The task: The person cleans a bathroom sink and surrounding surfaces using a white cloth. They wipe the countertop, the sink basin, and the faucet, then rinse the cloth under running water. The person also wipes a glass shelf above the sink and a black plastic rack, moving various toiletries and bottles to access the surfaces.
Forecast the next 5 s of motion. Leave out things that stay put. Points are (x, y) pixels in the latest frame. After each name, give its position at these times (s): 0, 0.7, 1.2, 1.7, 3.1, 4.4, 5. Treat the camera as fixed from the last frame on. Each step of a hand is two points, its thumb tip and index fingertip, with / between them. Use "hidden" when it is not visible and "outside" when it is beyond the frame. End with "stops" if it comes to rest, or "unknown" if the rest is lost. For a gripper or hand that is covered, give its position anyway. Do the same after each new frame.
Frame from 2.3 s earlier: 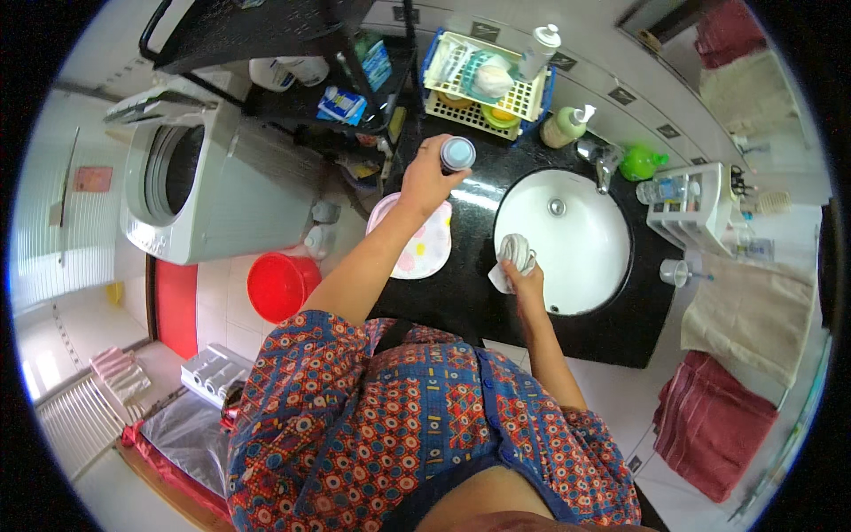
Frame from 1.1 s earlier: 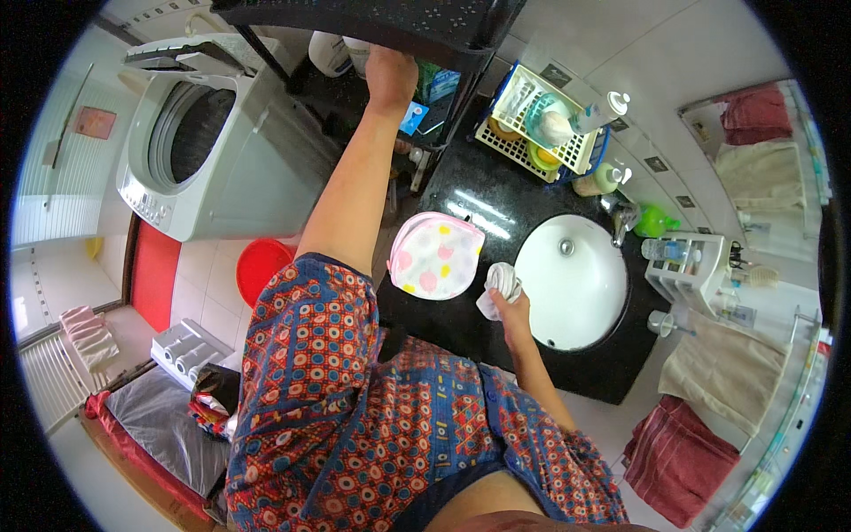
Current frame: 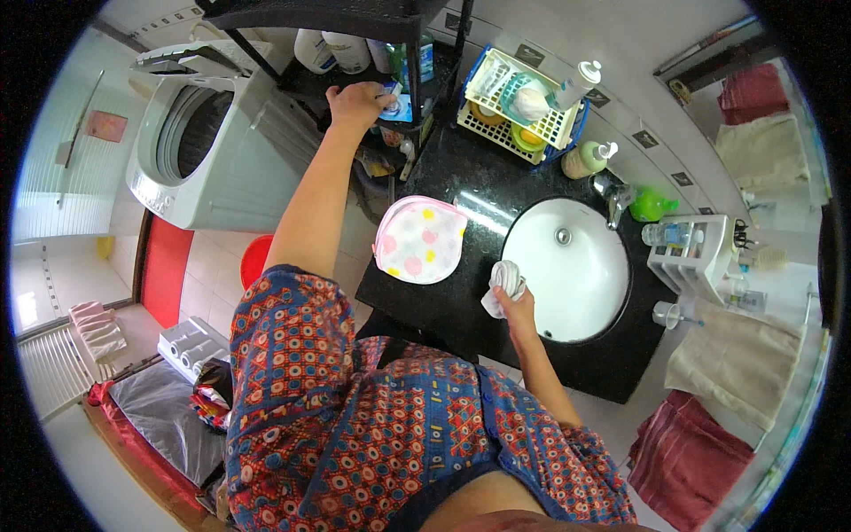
white cleaning cloth: (504, 285) (504, 296) (447, 273) (561, 390) (591, 421) outside (696, 526)
pink polka-dot mesh pouch: (420, 239) (420, 239) (418, 247) (548, 353) (550, 375) stops
small blue packet: (395, 105) (396, 107) (394, 106) (327, 109) (461, 239) stops
left hand: (391, 101)/(379, 92) (389, 108)/(376, 85) (392, 105)/(387, 82) (325, 111)/(314, 105) (596, 410)/(610, 399) outside (671, 514)/(680, 516)
right hand: (495, 288)/(504, 275) (496, 300)/(506, 288) (441, 285)/(450, 261) (562, 389)/(566, 377) (632, 428)/(632, 425) outside outside

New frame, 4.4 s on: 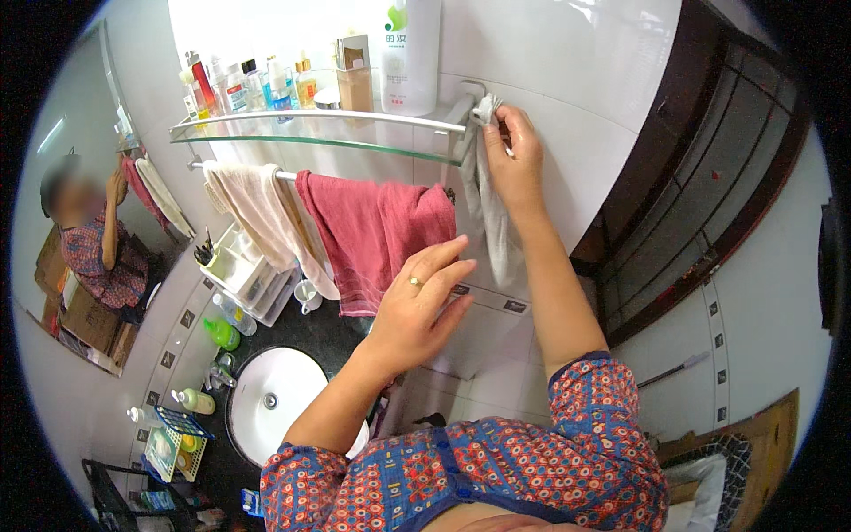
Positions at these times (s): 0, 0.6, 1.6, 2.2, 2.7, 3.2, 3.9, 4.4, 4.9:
white cleaning cloth: (487, 193) (467, 170) (477, 168) (493, 150) (384, 254) (387, 256) (307, 265) (258, 242) (166, 200)
left hand: (463, 297)/(470, 263) (398, 295)/(398, 272) (376, 290)/(378, 274) (433, 270)/(422, 207) (371, 228)/(382, 200) (409, 245)/(416, 200) (308, 221)/(307, 192) (251, 215)/(263, 182) (165, 181)/(165, 163)
right hand: (488, 128)/(488, 113) (478, 108)/(469, 93) (472, 91)/(453, 74) (448, 194)/(465, 142) (359, 194)/(382, 137) (375, 185)/(356, 144) (263, 198)/(244, 178) (229, 215)/(214, 203) (444, 123)/(430, 108)

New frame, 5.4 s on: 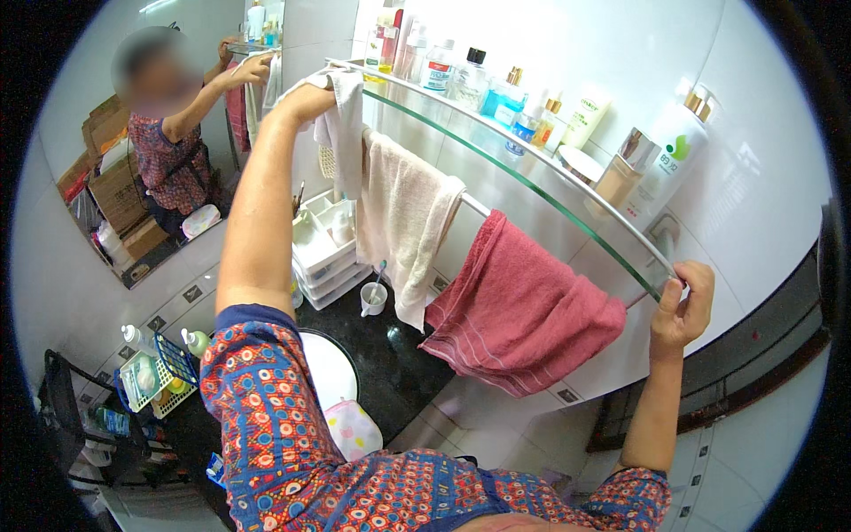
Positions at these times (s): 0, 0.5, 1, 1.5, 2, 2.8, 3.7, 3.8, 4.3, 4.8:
white cleaning cloth: (342, 126) (332, 132) (376, 163) (376, 166) (414, 181) (401, 96) (407, 149) (407, 152) (417, 143) (418, 148)
left hand: (349, 88)/(344, 79) (339, 99)/(340, 86) (371, 112)/(389, 96) (379, 111)/(386, 97) (419, 147)/(455, 116) (416, 60)/(412, 59) (438, 92)/(435, 90) (436, 91)/(434, 90) (445, 93)/(433, 91) (459, 106)/(460, 102)

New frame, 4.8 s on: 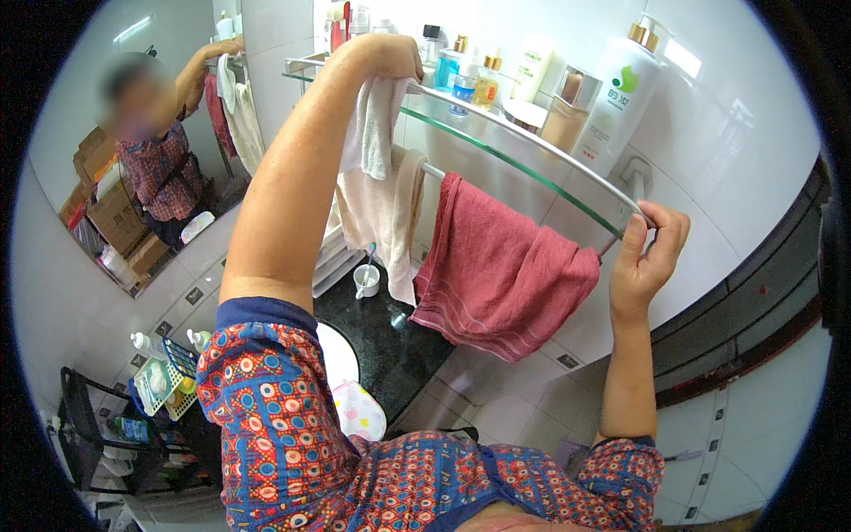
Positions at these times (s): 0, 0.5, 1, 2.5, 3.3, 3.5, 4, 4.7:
white cleaning cloth: (379, 126) (379, 129) (378, 131) (396, 166) (395, 169) (394, 167) (392, 167) (414, 196)
small blue spray bottle with white cap: (464, 82) (464, 82) (464, 82) (466, 86) (467, 73) (448, 67) (424, 63) (417, 59)
turquoise bottle with gold cap: (449, 66) (449, 66) (449, 66) (449, 66) (449, 66) (425, 62) (407, 57) (403, 59)
small amber bottle with gold cap: (487, 82) (487, 82) (487, 82) (487, 82) (486, 82) (467, 76) (443, 71) (436, 64)
left hand: (412, 80)/(414, 77) (415, 82)/(420, 80) (423, 92)/(415, 85) (392, 110)/(408, 93) (393, 108)/(405, 93) (394, 109)/(406, 95) (395, 109)/(405, 94) (494, 136)/(463, 131)
right hand: (635, 213)/(642, 205) (636, 212)/(643, 204) (636, 215)/(644, 207) (474, 82)/(474, 20) (456, 82)/(475, 44) (426, 70)/(447, 59) (409, 64)/(438, 45) (591, 139)/(618, 82)

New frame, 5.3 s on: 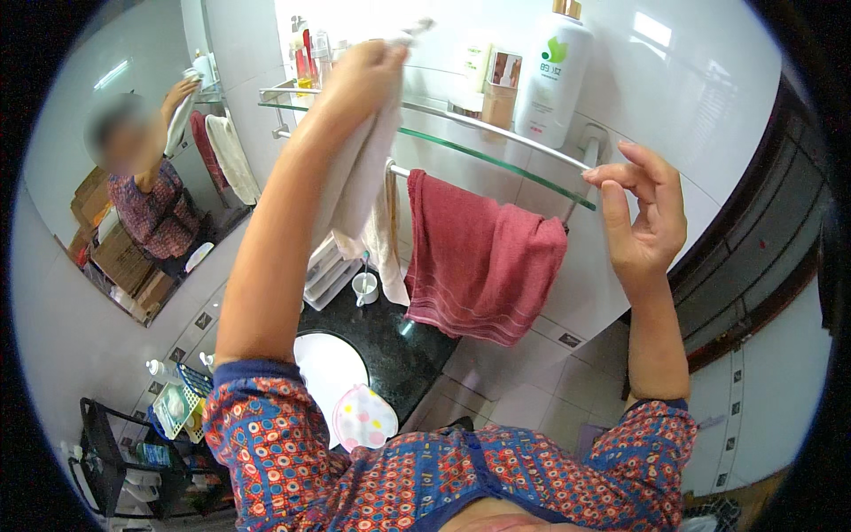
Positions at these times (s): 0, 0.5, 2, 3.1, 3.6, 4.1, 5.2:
white cleaning cloth: (368, 153) (372, 165) (406, 218) (397, 208) (437, 217) (474, 145) (473, 182)
beige foundation bottle with silver cap: (501, 89) (501, 89) (417, 68) (410, 63) stops
round cream jar with silver lid: (465, 106) (465, 106) (465, 106) (433, 94) stops
large white pump bottle with green logo: (552, 77) (552, 77) (552, 77) (552, 77) (552, 77) hidden (539, 92)
left hand: (403, 49)/(394, 68) (399, 98)/(414, 98) (420, 152)/(437, 131) (400, 150)/(424, 131) (456, 148)/(472, 130) (459, 35)/(450, 21) (508, 115)/(472, 125)
right hand: (604, 183)/(621, 145) (601, 211)/(609, 181) (404, 51)/(422, 49) (455, 116)/(448, 81) (500, 130)/(507, 111) (473, 47)/(489, 8) (527, 57)/(585, 34)

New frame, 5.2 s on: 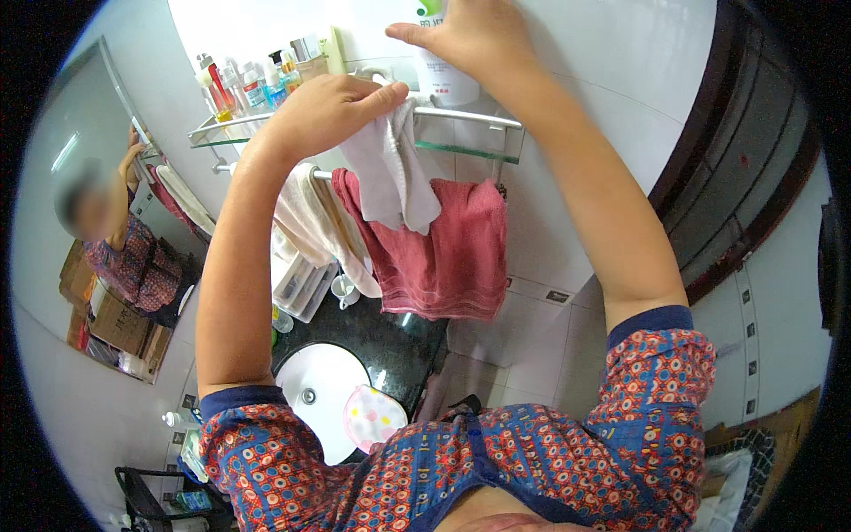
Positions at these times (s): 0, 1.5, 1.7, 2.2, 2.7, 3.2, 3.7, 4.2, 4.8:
white cleaning cloth: (392, 166) (365, 171) (359, 160) (382, 133) (411, 186) (403, 213) (433, 259) (441, 233) (442, 229)
left hand: (405, 89)/(381, 108) (366, 64)/(355, 79) (296, 67)/(320, 85) (410, 153)/(411, 129) (408, 152)/(416, 134) (380, 166)/(375, 143) (447, 167)/(451, 135) (438, 162)/(441, 130) (433, 171)/(435, 130)
right hand: (418, 23)/outside (426, 19)/outside (417, 23)/outside (528, 75)/(554, 47) (535, 126)/(543, 105) (579, 159)/(583, 142) (574, 162)/(575, 150) (461, 121)/(454, 119) (466, 121)/(456, 110)

